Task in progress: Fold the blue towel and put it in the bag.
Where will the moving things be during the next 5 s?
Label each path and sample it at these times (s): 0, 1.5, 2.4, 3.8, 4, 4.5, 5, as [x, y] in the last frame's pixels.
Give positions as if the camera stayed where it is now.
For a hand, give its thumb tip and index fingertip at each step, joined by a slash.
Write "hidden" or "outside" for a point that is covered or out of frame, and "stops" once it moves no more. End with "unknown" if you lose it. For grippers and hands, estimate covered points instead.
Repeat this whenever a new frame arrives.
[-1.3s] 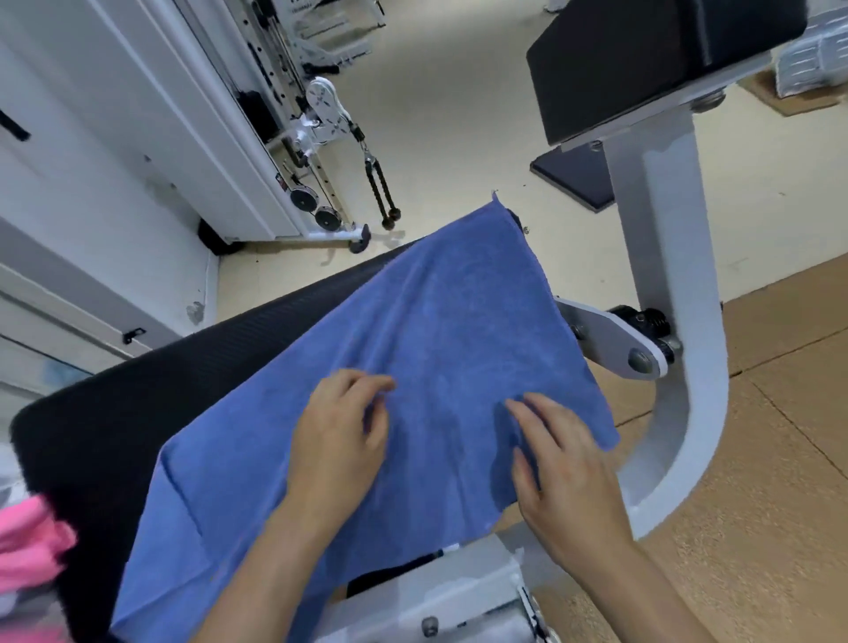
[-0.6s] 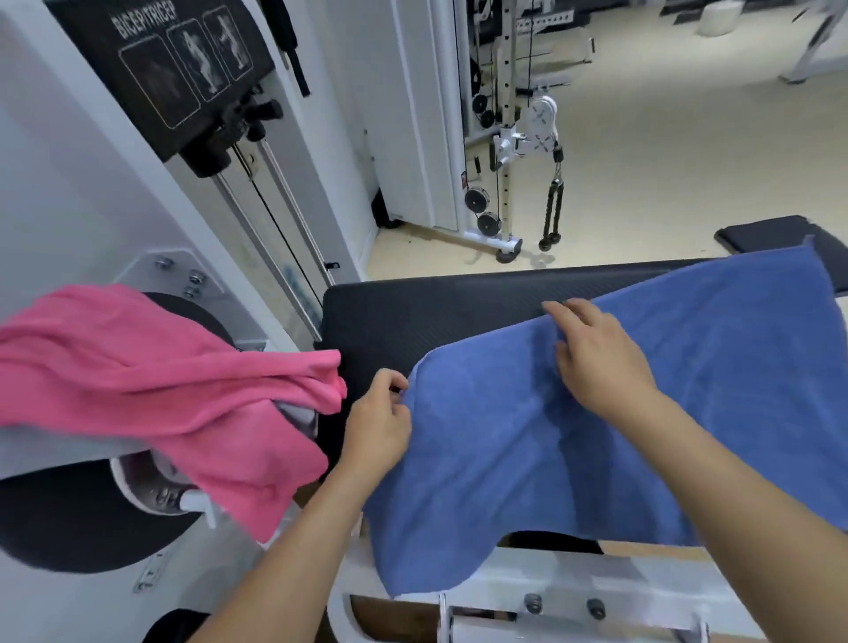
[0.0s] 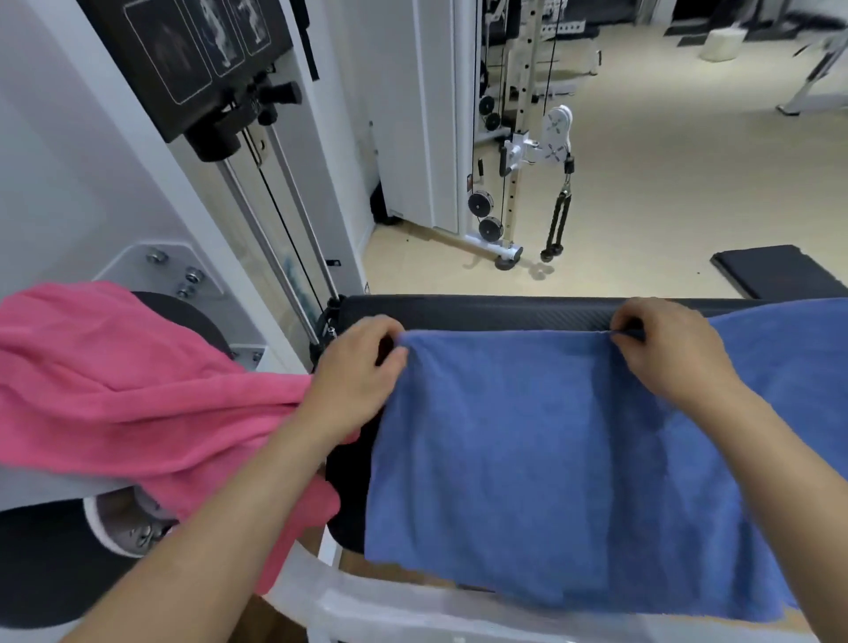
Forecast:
blue towel: [623, 457] [522, 424] [526, 426] [631, 451] [699, 478] [809, 504] [829, 480]
left hand: [400, 347]/[403, 344] [354, 520]/[342, 488] [354, 523]/[334, 484] [379, 284]/[390, 268] [436, 299]/[452, 267] [657, 228]/[678, 228] outside
right hand: [628, 331]/[621, 334] [384, 298]/[380, 286] [366, 478]/[373, 465] [493, 540]/[454, 518] [560, 576]/[533, 556] [828, 642]/[803, 634] outside

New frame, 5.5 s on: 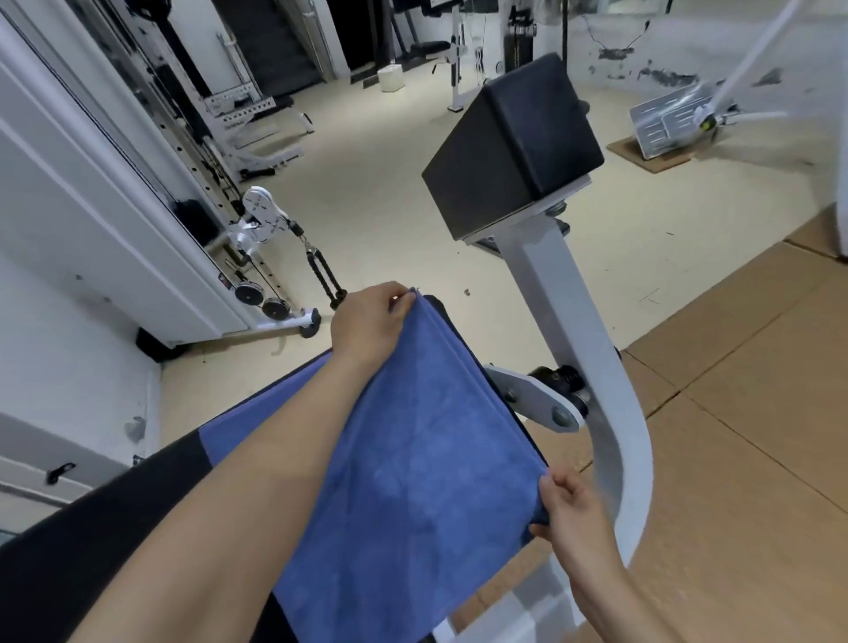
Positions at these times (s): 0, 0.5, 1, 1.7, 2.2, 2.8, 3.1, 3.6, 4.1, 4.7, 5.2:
blue towel: [398, 471] [398, 473] [395, 471] [331, 544] outside [261, 630] [257, 588] [242, 583] [253, 572] stops
left hand: [404, 288]/[409, 297] [415, 288]/[408, 303] [423, 306]/[421, 307] [40, 439]/[11, 443] outside [46, 587]/[25, 584] [51, 537]/[26, 543] [38, 540]/[20, 525] [175, 607]/[152, 555] outside outside
right hand: [544, 477]/[531, 493] [545, 480]/[550, 488] [533, 494]/[549, 489] [504, 416]/[496, 416] [250, 593]/[248, 619] [339, 416]/[317, 415] [308, 379]/[302, 374] [279, 415]/[272, 376] [259, 485]/[253, 428] [435, 603]/[439, 586] [434, 604]/[441, 618]

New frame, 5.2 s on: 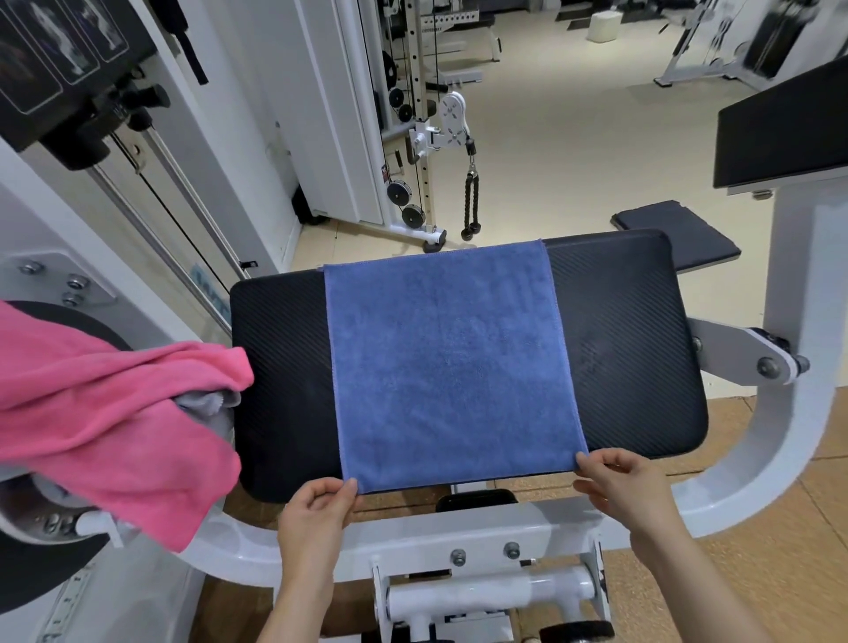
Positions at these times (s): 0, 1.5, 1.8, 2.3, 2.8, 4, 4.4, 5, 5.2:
blue towel: [450, 369] [466, 371] [465, 365] [460, 366] [459, 367] [466, 367] [427, 392] [421, 400] [434, 389]
left hand: [352, 483]/[346, 486] [347, 321]/[354, 324] [349, 312]/[354, 319] [344, 315]/[348, 309] [454, 358]/[450, 325] [368, 373]/[353, 371] [314, 405]/[329, 373] [331, 433]/[329, 354] [413, 418]/[406, 333]
right hand: [576, 455]/[579, 466] [578, 319]/[567, 318] [573, 307]/[567, 308] [565, 304]/[563, 307] [561, 304]/[564, 303] [473, 360]/[473, 322] [429, 391]/[422, 347] [388, 397]/[389, 346] [430, 371]/[418, 350]

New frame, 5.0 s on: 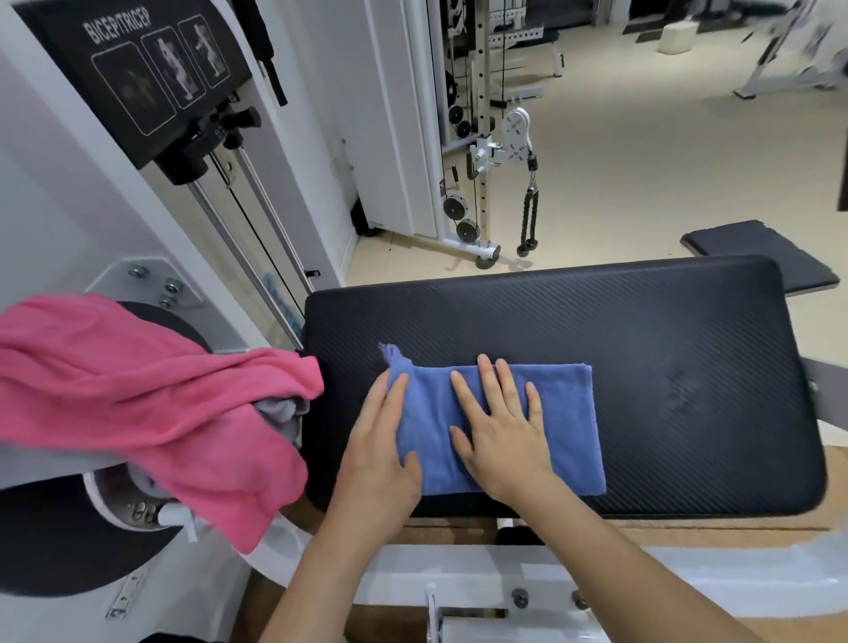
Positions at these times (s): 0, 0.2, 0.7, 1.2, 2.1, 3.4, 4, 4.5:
blue towel: [493, 427] [511, 417] [532, 431] [526, 424] [527, 424] [506, 504] [496, 455] [496, 448]
left hand: [400, 452]/[403, 372] [488, 446]/[485, 356] [533, 399]/[556, 372] [568, 434]/[557, 383] [543, 469]/[539, 413] [507, 483]/[480, 469] [457, 501]/[469, 491] [465, 484]/[471, 465]
right hand: [456, 419]/[458, 366] [507, 398]/[495, 375] [580, 429]/[578, 401] [584, 420]/[599, 381] [575, 452]/[607, 415] [547, 470]/[549, 462] [555, 532]/[542, 503] [552, 512]/[528, 475]

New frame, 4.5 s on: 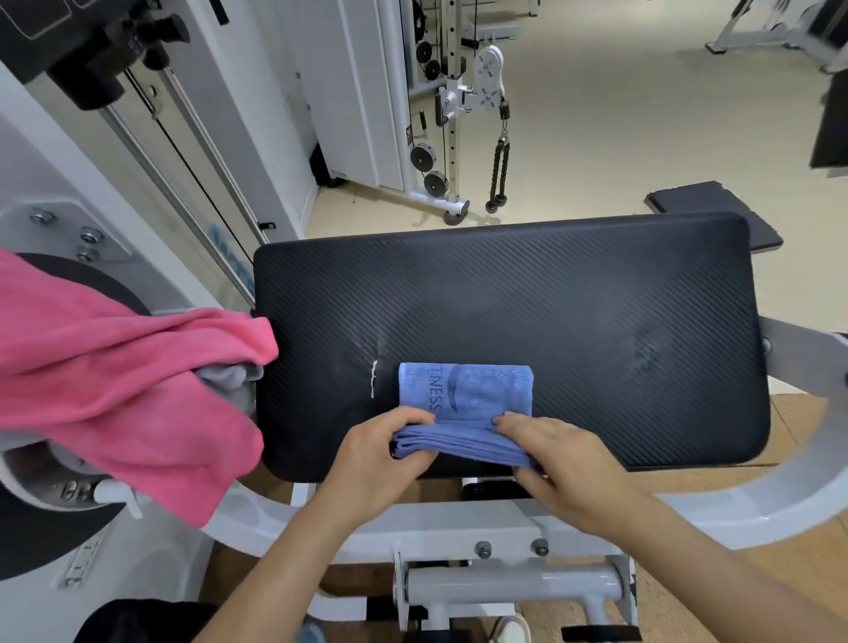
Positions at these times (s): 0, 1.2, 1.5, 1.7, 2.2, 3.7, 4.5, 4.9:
blue towel: [464, 411] [467, 386] [462, 385] [468, 376] [447, 394] outside outside outside
black bag: [143, 624] [143, 624] [143, 624] [143, 624] [143, 624] [143, 624] outside outside
left hand: [432, 448]/[437, 429] [464, 415]/[471, 369] [465, 410]/[475, 364] [466, 406]/[475, 356] [458, 389]/[444, 386] outside outside outside
right hand: [518, 472]/[495, 437] [513, 387]/[524, 349] [524, 416]/[506, 367] [511, 409]/[499, 355] [513, 362]/[488, 327] outside outside outside

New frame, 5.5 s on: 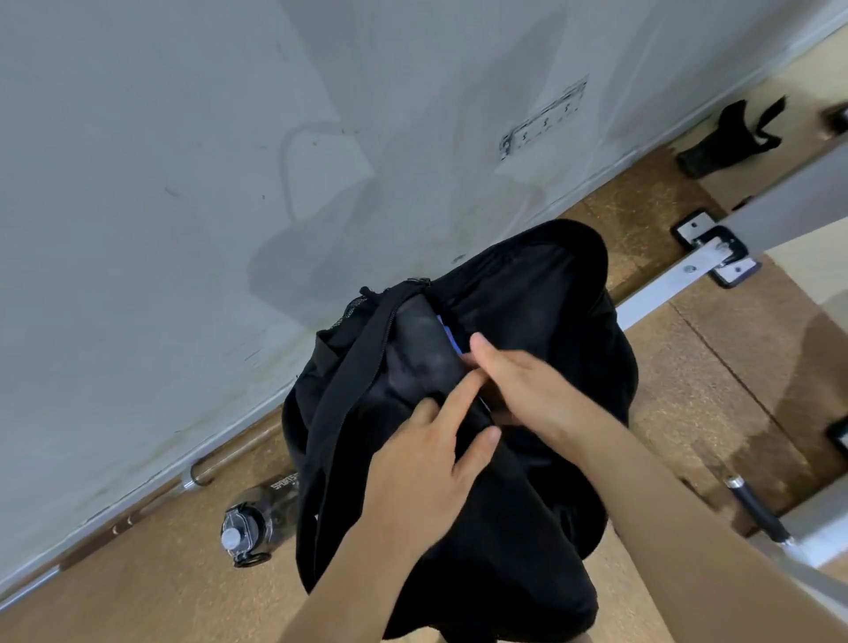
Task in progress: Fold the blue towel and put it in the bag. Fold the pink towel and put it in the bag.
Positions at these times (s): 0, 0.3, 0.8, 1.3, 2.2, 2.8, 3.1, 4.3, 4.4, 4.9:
black bag: [457, 437] [460, 438] [601, 374] stops
left hand: [501, 428]/[485, 363] [472, 465]/[463, 380] unknown
right hand: [469, 336]/[443, 364] [529, 315]/[486, 332] unknown

